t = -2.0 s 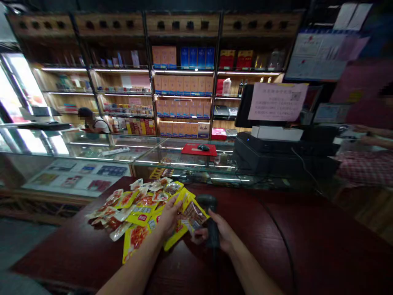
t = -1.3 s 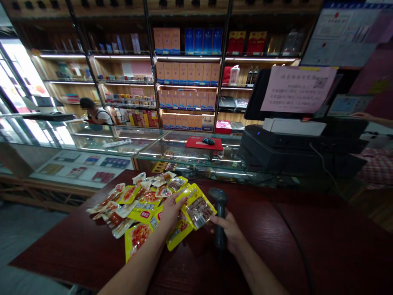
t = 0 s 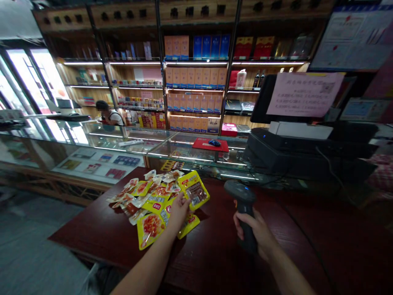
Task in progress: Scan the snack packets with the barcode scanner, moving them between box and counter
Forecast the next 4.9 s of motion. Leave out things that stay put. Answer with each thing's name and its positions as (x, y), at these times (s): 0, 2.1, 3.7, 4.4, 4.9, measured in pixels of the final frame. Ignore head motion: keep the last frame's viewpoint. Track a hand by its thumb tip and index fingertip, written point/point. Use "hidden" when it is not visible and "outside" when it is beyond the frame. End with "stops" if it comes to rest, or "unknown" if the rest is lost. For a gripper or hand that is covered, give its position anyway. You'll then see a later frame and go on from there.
black handheld barcode scanner: (244, 211) (311, 241) (242, 223) (240, 224) (238, 227)
yellow snack packet: (194, 190) (275, 208) (285, 218) stops
yellow snack packet: hidden (210, 193) hidden (199, 216) (204, 210)
left hand: (194, 198)/(189, 195) (282, 216)/(280, 215) unknown
right hand: (235, 212)/(234, 206) (298, 233)/(298, 229) (239, 223)/(233, 212) (236, 224)/(231, 214) (233, 228)/(229, 217)

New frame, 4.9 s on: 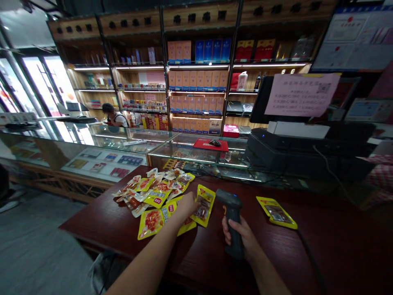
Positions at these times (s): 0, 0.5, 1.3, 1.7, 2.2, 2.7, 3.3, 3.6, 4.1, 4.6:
black handheld barcode scanner: (233, 220) (214, 223) (229, 228) (300, 243) (335, 256) (283, 236) (235, 222) (229, 221) (215, 229) (215, 232)
yellow snack packet: (203, 206) (189, 187) (199, 189) (255, 198) (271, 205) (268, 204) stops
yellow snack packet: (156, 220) (156, 220) (156, 220) (156, 220) (156, 220) (163, 219) (163, 203) (185, 188) (191, 189) (192, 190)
left hand: (198, 204)/(196, 200) (187, 189)/(188, 187) (198, 190)/(198, 187) (252, 198)/(254, 195) (266, 207)/(264, 201) (175, 215)/(172, 205) (159, 215)/(161, 212) (182, 193)/(184, 191) (188, 194)/(191, 192) (189, 194)/(192, 191)
right hand: (228, 219)/(225, 211) (204, 228)/(208, 221) (221, 229)/(223, 221) (285, 239)/(290, 237) (315, 244)/(320, 247) (269, 234)/(275, 235) (228, 218)/(227, 213) (221, 222)/(224, 218) (203, 233)/(209, 224) (204, 235)/(208, 226)

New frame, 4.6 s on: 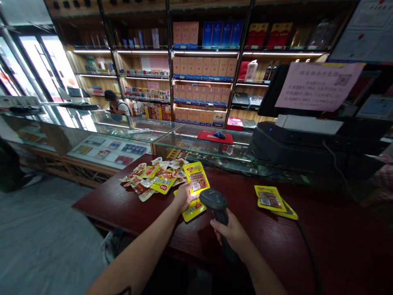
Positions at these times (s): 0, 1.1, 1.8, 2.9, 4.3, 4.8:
black handheld barcode scanner: (220, 218) (315, 236) (301, 230) (225, 209) (218, 213) (212, 215)
yellow snack packet: (196, 179) (260, 192) (253, 196) stops
pair of yellow snack packets: (193, 209) (193, 209) (199, 208) (187, 179) (195, 181) (193, 179)
left hand: (194, 182)/(197, 180) (259, 193)/(257, 193) (214, 186)/(201, 183) (189, 183)/(188, 180) (194, 184)/(196, 180) (189, 181)/(193, 177)
right hand: (210, 219)/(213, 212) (300, 228)/(304, 231) (287, 227)/(291, 230) (217, 207)/(222, 206) (209, 214)/(214, 210) (202, 216)/(207, 212)

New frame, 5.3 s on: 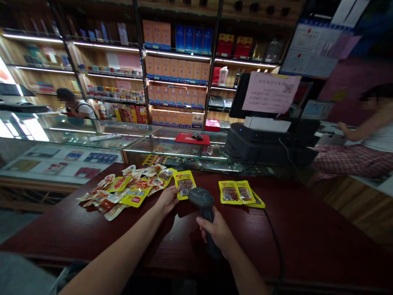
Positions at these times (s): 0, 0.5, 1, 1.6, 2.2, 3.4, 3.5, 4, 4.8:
black handheld barcode scanner: (206, 216) (262, 216) (271, 216) (218, 204) (192, 200) (191, 203) (192, 204) (195, 202) (234, 206)
pair of yellow snack packets: (185, 184) (234, 184) (240, 190) stops
white and clear sausage packet: hidden hidden hidden (151, 172) (152, 162) (160, 178) (160, 178) (165, 179) (206, 175)
left hand: (181, 188)/(183, 185) (235, 187)/(234, 188) (237, 193)/(233, 187) (142, 178)/(148, 168) (154, 177)/(152, 171) (169, 180)/(164, 182) (169, 180)/(166, 179) (172, 183)/(166, 186) (218, 184)/(209, 184)
right hand: (196, 217)/(201, 211) (251, 212)/(255, 212) (259, 214)/(264, 218) (209, 203)/(214, 204) (185, 197)/(190, 199) (181, 204)/(186, 202) (181, 204)/(187, 201) (188, 201)/(191, 197) (225, 203)/(228, 200)

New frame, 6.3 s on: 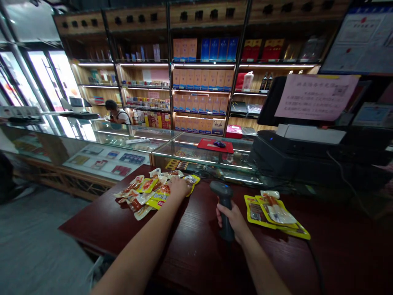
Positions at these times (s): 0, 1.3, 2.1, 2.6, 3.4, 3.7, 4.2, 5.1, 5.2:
black handheld barcode scanner: (225, 206) (230, 207) (218, 213) (219, 215) (234, 212) (271, 219) (304, 232) (230, 208) (225, 210)
small yellow snack packet: (191, 182) (203, 188) (201, 177) (200, 179) (214, 181) (247, 190) (270, 209) (265, 207) (265, 207)
left hand: (192, 185)/(184, 182) (204, 194)/(199, 189) (199, 184)/(201, 181) (199, 183)/(201, 180) (210, 186)/(212, 184) (244, 195)/(246, 193) (263, 212)/(264, 209) (181, 183)/(185, 177) (183, 182)/(186, 178)
right hand: (216, 203)/(219, 200) (221, 203)/(224, 200) (208, 212)/(212, 209) (209, 212)/(214, 210) (225, 207)/(228, 206) (261, 212)/(263, 215) (293, 223)/(290, 224) (220, 206)/(225, 207) (217, 207)/(222, 208)

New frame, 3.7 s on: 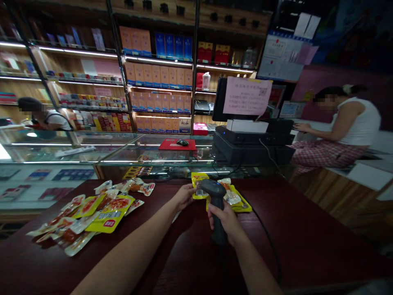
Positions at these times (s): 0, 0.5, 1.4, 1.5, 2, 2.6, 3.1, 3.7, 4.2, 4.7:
black handheld barcode scanner: (217, 206) (239, 209) (181, 208) (177, 210) (181, 210) (179, 213) (183, 210) (178, 217) (181, 213) (228, 207)
small yellow snack packet: (200, 185) (221, 197) (217, 196) stops
white and clear sausage packet: (141, 188) (141, 188) (144, 188) (145, 189) (140, 179) (158, 191) (149, 200) (147, 202) (149, 202) (199, 192)
left hand: (200, 190)/(202, 187) (219, 200)/(219, 198) (136, 193)/(142, 185) (139, 191)/(144, 186) (141, 179)/(144, 176) (154, 190)/(157, 184) (145, 194)/(152, 191) (146, 196)/(150, 195) (150, 193)/(153, 193) (203, 189)/(201, 190)
right hand: (207, 203)/(212, 205) (230, 205)/(232, 205) (171, 209)/(178, 207) (168, 210)/(176, 210) (171, 210)/(177, 207) (169, 214)/(175, 208) (173, 215)/(178, 209) (168, 223)/(173, 218) (172, 216)/(177, 210) (218, 203)/(220, 202)

